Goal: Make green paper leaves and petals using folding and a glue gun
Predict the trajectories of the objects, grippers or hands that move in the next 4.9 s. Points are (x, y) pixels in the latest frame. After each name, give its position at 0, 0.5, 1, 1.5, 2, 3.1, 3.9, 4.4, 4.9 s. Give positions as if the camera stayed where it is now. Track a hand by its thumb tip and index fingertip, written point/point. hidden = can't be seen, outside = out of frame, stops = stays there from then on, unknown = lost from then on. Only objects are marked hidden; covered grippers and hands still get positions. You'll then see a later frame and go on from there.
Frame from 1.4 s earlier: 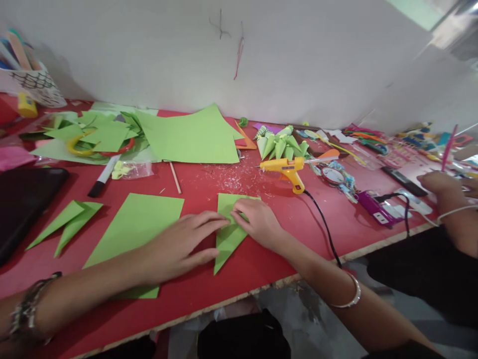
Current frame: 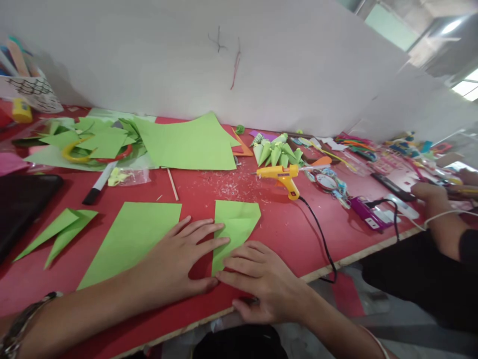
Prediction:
folded green paper triangle: (235, 227) (235, 227) (235, 227) (234, 231) (242, 248) (227, 252) (223, 246) stops
left hand: (215, 279)/(230, 242) (216, 281)/(230, 242) (216, 281)/(231, 243) (221, 270)/(233, 230) (217, 238)/(227, 230) (204, 292)/(218, 267) (211, 268)/(196, 271) (202, 266)/(191, 262) (197, 267)/(199, 249)
right hand: (235, 300)/(218, 282) (253, 265)/(237, 254) (270, 231)/(258, 218) (255, 243)/(243, 228) (258, 286)/(250, 244) (244, 280)/(228, 269) (231, 262)/(232, 254) (230, 258)/(237, 255) (232, 258)/(236, 252)

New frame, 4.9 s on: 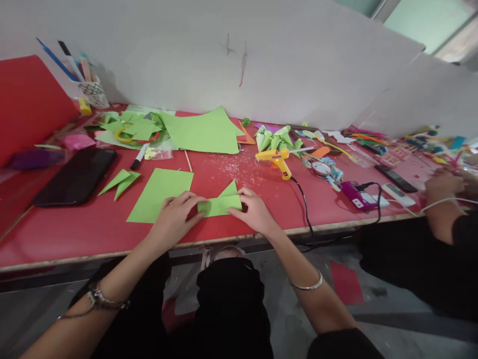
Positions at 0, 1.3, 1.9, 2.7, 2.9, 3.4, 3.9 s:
left hand: (203, 211)/(205, 203) (204, 213)/(204, 190) (201, 215)/(202, 192) (200, 212)/(216, 208) (212, 211)/(218, 211) (211, 204)/(210, 196) (206, 208)/(225, 211)
right hand: (228, 209)/(231, 207) (227, 209)/(228, 200) (231, 209)/(229, 197) (237, 212)/(227, 207) (233, 210)/(225, 207) (231, 203)/(232, 203) (233, 201)/(230, 195)

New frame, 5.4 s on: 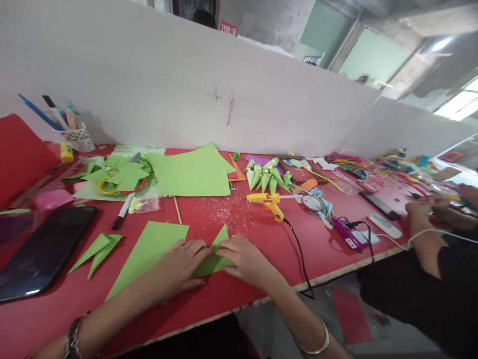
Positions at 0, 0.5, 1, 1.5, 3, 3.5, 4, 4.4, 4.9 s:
folded green paper triangle: (214, 253) (217, 238) (217, 239) (222, 232) (189, 193) (188, 188) (184, 195) (176, 186) (184, 186)
left hand: (200, 277)/(211, 255) (199, 246)/(210, 243) (205, 225)/(201, 231) (208, 214)/(204, 218) (158, 174)/(158, 180) (161, 165)/(169, 168) (171, 178)/(167, 185) (149, 170)/(146, 178) (149, 165)/(154, 174)
right hand: (221, 267)/(213, 256) (220, 250)/(219, 249) (219, 235)/(229, 244) (230, 221)/(238, 234) (181, 173)/(191, 187) (197, 173)/(198, 183) (195, 183)/(198, 192) (190, 168)/(185, 167) (189, 173)/(194, 185)

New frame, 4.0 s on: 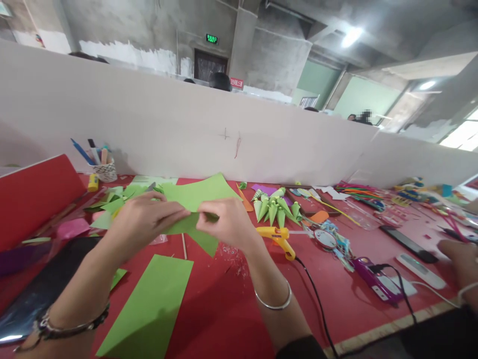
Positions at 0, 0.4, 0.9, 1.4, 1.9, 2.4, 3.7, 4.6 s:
folded green paper triangle: (196, 229) (189, 221) (195, 220) (194, 224) (202, 232) (211, 223) (187, 211) (190, 222)
left hand: (187, 214)/(181, 219) (168, 206)/(164, 212) (168, 200)/(170, 207) (192, 203)/(182, 212) (203, 204)/(200, 210) (204, 213)/(203, 222) (183, 207)/(185, 180) (195, 197)/(194, 206)
right hand: (206, 218)/(209, 226) (203, 205)/(199, 202) (202, 208)/(206, 219) (198, 205)/(202, 210) (205, 201)/(216, 214) (220, 187)/(233, 203) (197, 220)/(198, 208) (200, 199)/(219, 209)

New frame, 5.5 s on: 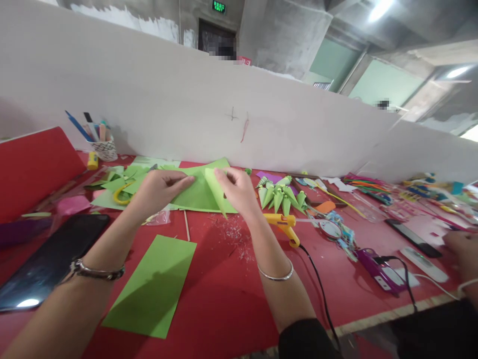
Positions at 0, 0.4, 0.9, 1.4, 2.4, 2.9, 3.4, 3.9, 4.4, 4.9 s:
folded green paper triangle: (190, 192) (189, 188) hidden hidden (195, 228) (195, 228) (191, 229) (191, 228) (204, 244) (210, 266)
green rectangular paper strip: (218, 189) (218, 187) (215, 178) (237, 152) (146, 173) (145, 177) stops
right hand: (215, 170)/(230, 186) (217, 171)/(234, 187) (217, 173)/(229, 187) (239, 163)/(251, 179) (203, 204)/(205, 197) (208, 223)/(206, 215) (200, 243)/(203, 222) (207, 233)/(202, 217) (217, 249)/(211, 228) (227, 272)/(222, 244)

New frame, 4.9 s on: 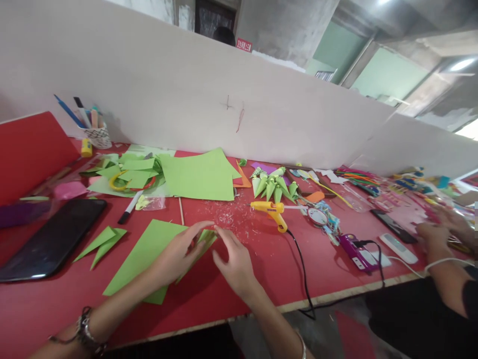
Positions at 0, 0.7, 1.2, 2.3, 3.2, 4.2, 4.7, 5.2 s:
folded green paper triangle: (202, 244) (207, 250) (208, 261) (212, 252) (211, 250) stops
left hand: (207, 239)/(214, 225) (211, 266)/(210, 242) (192, 265)/(203, 253) (193, 264)/(187, 271) (193, 258)/(181, 266) (205, 267)/(221, 249) (194, 270)/(214, 244) (188, 272)/(211, 241)
right hand: (218, 251)/(214, 227) (219, 260)/(214, 241) (222, 272)/(219, 274) (229, 260)/(235, 270) (229, 253)/(235, 265) (230, 253)/(234, 263) (230, 254)/(234, 263) (224, 259)/(220, 254)

